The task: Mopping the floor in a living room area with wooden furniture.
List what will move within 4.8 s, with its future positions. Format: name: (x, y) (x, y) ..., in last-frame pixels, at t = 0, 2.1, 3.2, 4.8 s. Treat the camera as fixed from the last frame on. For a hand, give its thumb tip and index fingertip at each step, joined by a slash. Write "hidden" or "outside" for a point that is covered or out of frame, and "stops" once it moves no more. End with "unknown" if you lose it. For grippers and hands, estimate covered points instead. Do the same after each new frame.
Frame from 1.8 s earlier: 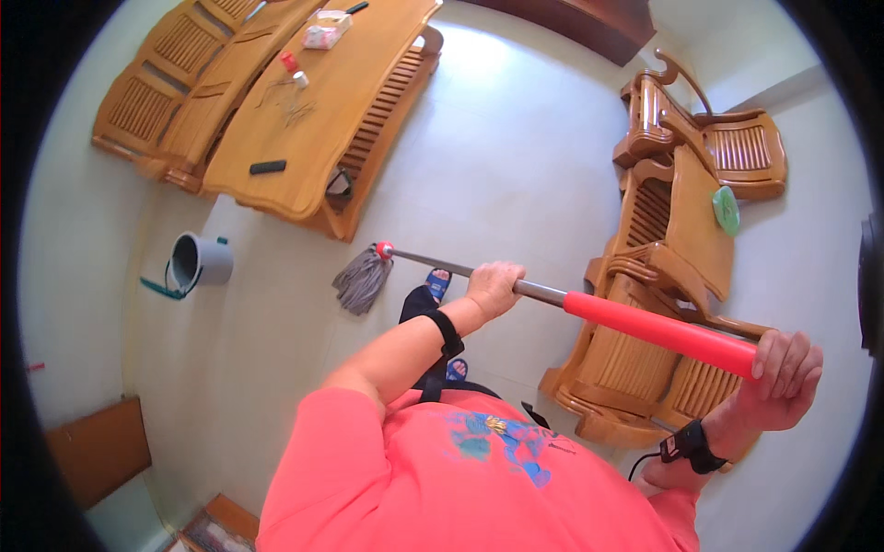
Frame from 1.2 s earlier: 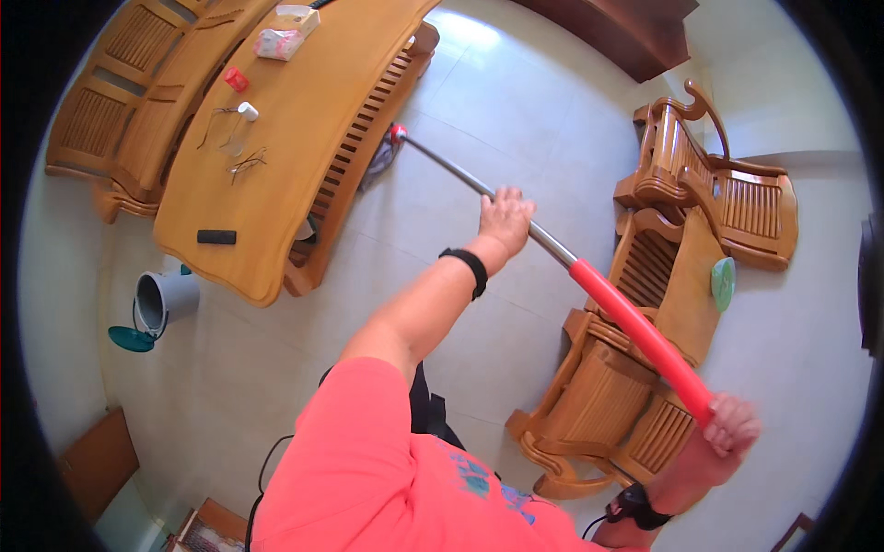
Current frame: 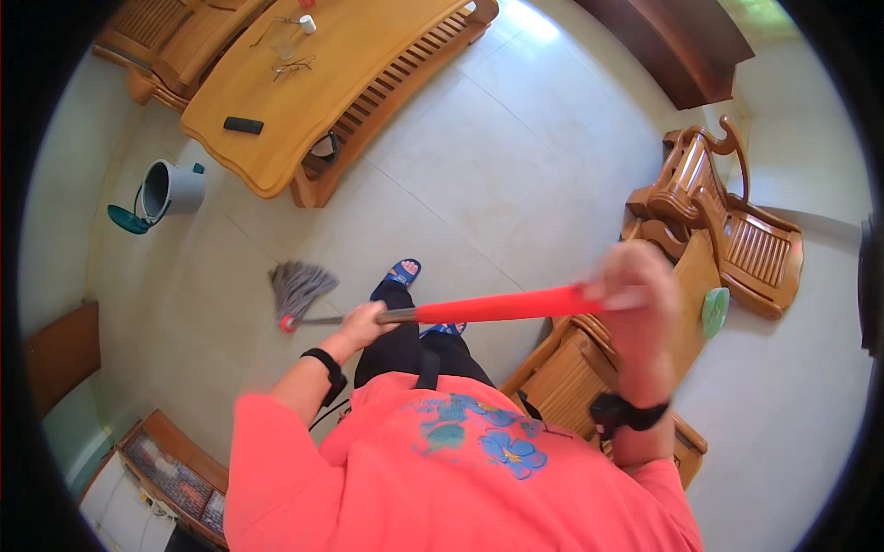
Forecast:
string mop with red handle: (396, 316) (538, 367) (602, 326) (497, 388)
left hand: (397, 328)/(382, 320) (501, 351)/(496, 337) (566, 312)/(563, 303) (484, 389)/(479, 378)
right hand: (643, 268)/(630, 295) (764, 428)/(754, 431) outside unknown

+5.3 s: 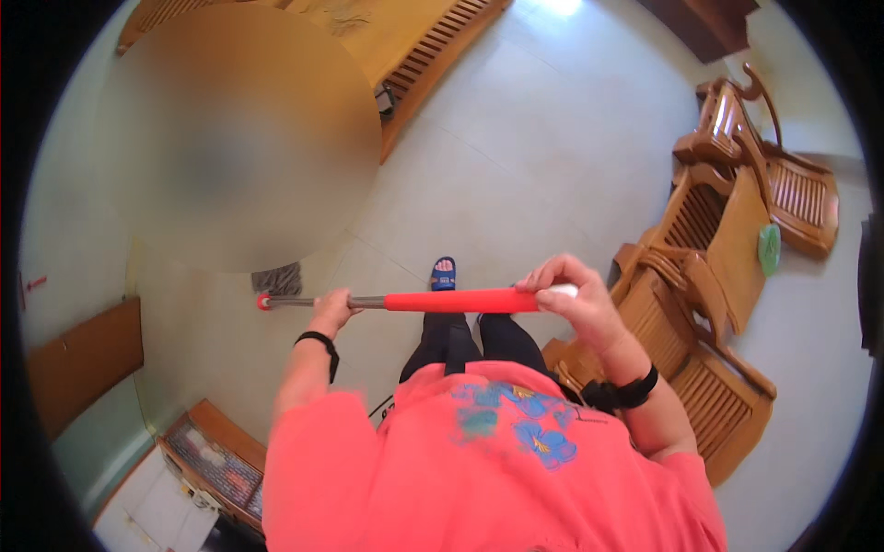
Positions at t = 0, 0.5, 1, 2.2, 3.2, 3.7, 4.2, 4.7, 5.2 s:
string mop with red handle: (366, 302) (525, 299) (704, 319) (720, 253) (406, 496) (529, 456) (697, 305) (713, 206) (748, 135)
left hand: (363, 308)/(352, 301) (489, 299)/(477, 286) (644, 299)/(653, 280) (673, 263)/(689, 248) (344, 442)/(359, 437) (468, 427)/(479, 420) (636, 311)/(637, 303) (670, 215)/(675, 213) (712, 150)/(713, 142)
right hand: (548, 285)/(548, 286) (829, 435)/(807, 440) outside/(721, 542) (751, 383)/(740, 388) unknown

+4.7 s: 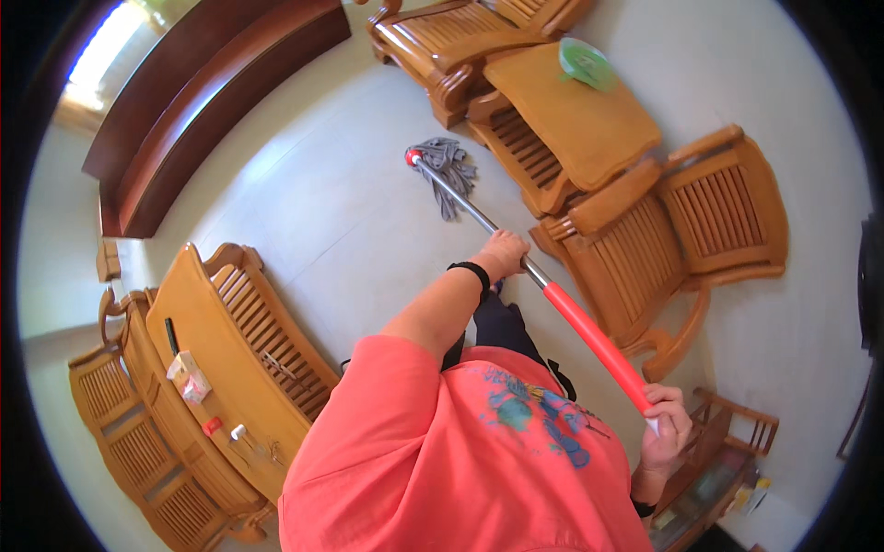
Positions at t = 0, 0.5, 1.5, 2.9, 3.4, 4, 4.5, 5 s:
string mop with red handle: (532, 270) (454, 145) (331, 386) (121, 232) (133, 181) (146, 143) (153, 121) (162, 118)
wooden coffee table: (228, 366) (228, 366) (228, 366) (228, 366) (228, 366) (234, 392) stops
left hand: (521, 270)/(521, 257) (461, 164)/(450, 157) (376, 363)/(368, 372) (174, 181)/(174, 193) (234, 304)/(247, 306) (275, 377)/(288, 362) (269, 386)/(272, 373) (281, 395)/(279, 382)
right hand: (662, 414)/(650, 414) (656, 134)/(642, 153) (224, 285)/(246, 292) unknown

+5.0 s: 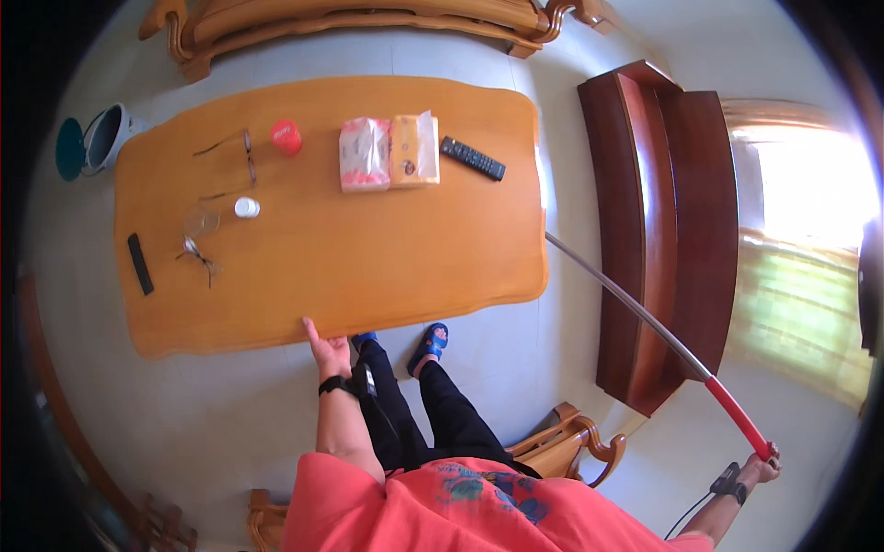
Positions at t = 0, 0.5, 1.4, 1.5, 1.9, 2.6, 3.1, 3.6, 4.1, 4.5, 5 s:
string mop with red handle: (673, 341) (671, 328) (654, 342) (646, 344) (622, 373) (626, 304) (662, 310) (661, 467) (665, 471) (679, 427) (682, 301)
wooden coffee table: (331, 221) (335, 231) (375, 221) stops
left hand: (304, 320)/(321, 311) (300, 340)/(318, 330) (373, 341)/(371, 361) (415, 321)/(411, 340) (602, 339)/(602, 319) (584, 281)/(585, 274) (601, 286)/(604, 276) (626, 478)/(617, 466) (618, 478)/(617, 474) (642, 424)/(647, 419) (629, 263)/(638, 259)
right hand: (777, 464)/(776, 452) (783, 448)/(784, 440) (746, 458)/(744, 454) (730, 456)/(729, 450) (675, 484)/(674, 481) (671, 412)/(664, 399) (703, 412)/(698, 412) outside (723, 531)/(717, 533) (714, 523)/(710, 519) (708, 402)/(709, 393)

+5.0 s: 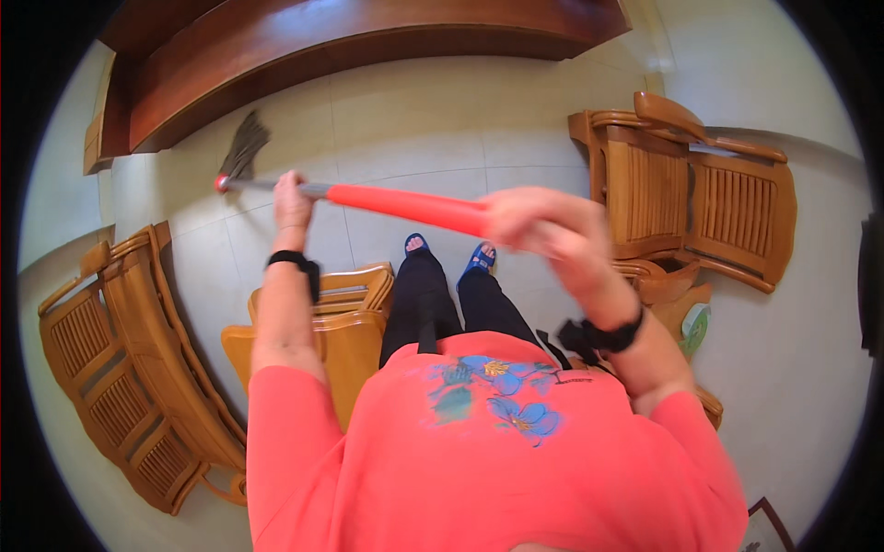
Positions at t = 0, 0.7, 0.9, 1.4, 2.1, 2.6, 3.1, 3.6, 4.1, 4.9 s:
string mop with red handle: (315, 190) (513, 230) (605, 262) (676, 328) (644, 356) (502, 238) (370, 120) (174, 140) (125, 168) (96, 205)
left hand: (312, 189)/(301, 182) (468, 226)/(464, 216) (562, 250)/(561, 237) (648, 311)/(652, 307) (610, 351)/(608, 334) (496, 240)/(484, 225) (382, 152)/(373, 145) (248, 139)/(244, 136) (190, 146)/(187, 147) (137, 196)/(134, 200)
right hand: (538, 230)/(504, 232) (752, 322)/(737, 323) (776, 404)/(766, 404) (745, 512)/(744, 502) unknown

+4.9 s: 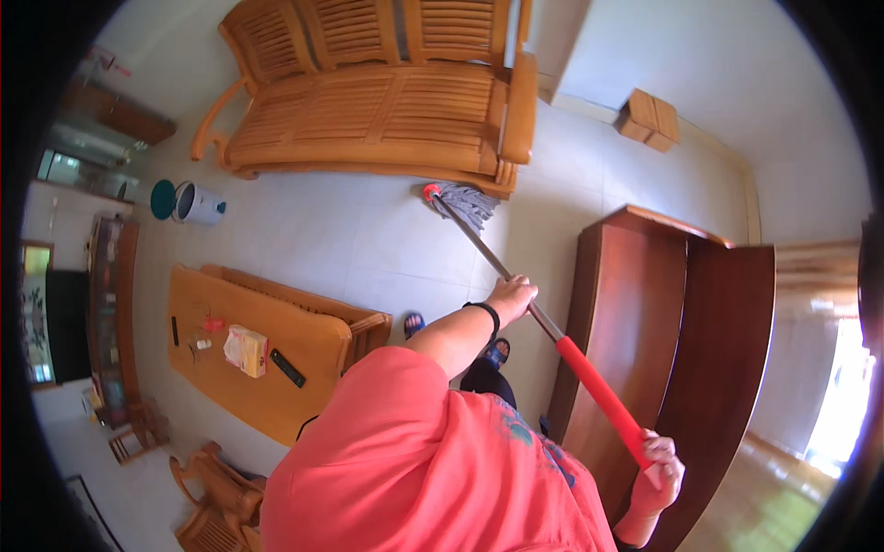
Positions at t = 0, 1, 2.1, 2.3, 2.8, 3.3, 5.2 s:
string mop with red handle: (544, 322) (282, 198) (603, 263) (511, 230) (271, 216) (279, 231) (242, 217)
left hand: (529, 308)/(529, 298) (308, 214)/(298, 204) (594, 280)/(586, 271) (518, 245)/(506, 242) (303, 222)/(295, 218) (321, 251)/(301, 231) (279, 233)/(264, 231)
right hand: (670, 468)/(649, 459) (321, 191)/(314, 203) (851, 280)/(845, 288) (761, 183)/(749, 205) (296, 128)/(306, 150) (304, 172)/(330, 192) (267, 139)/(265, 149)

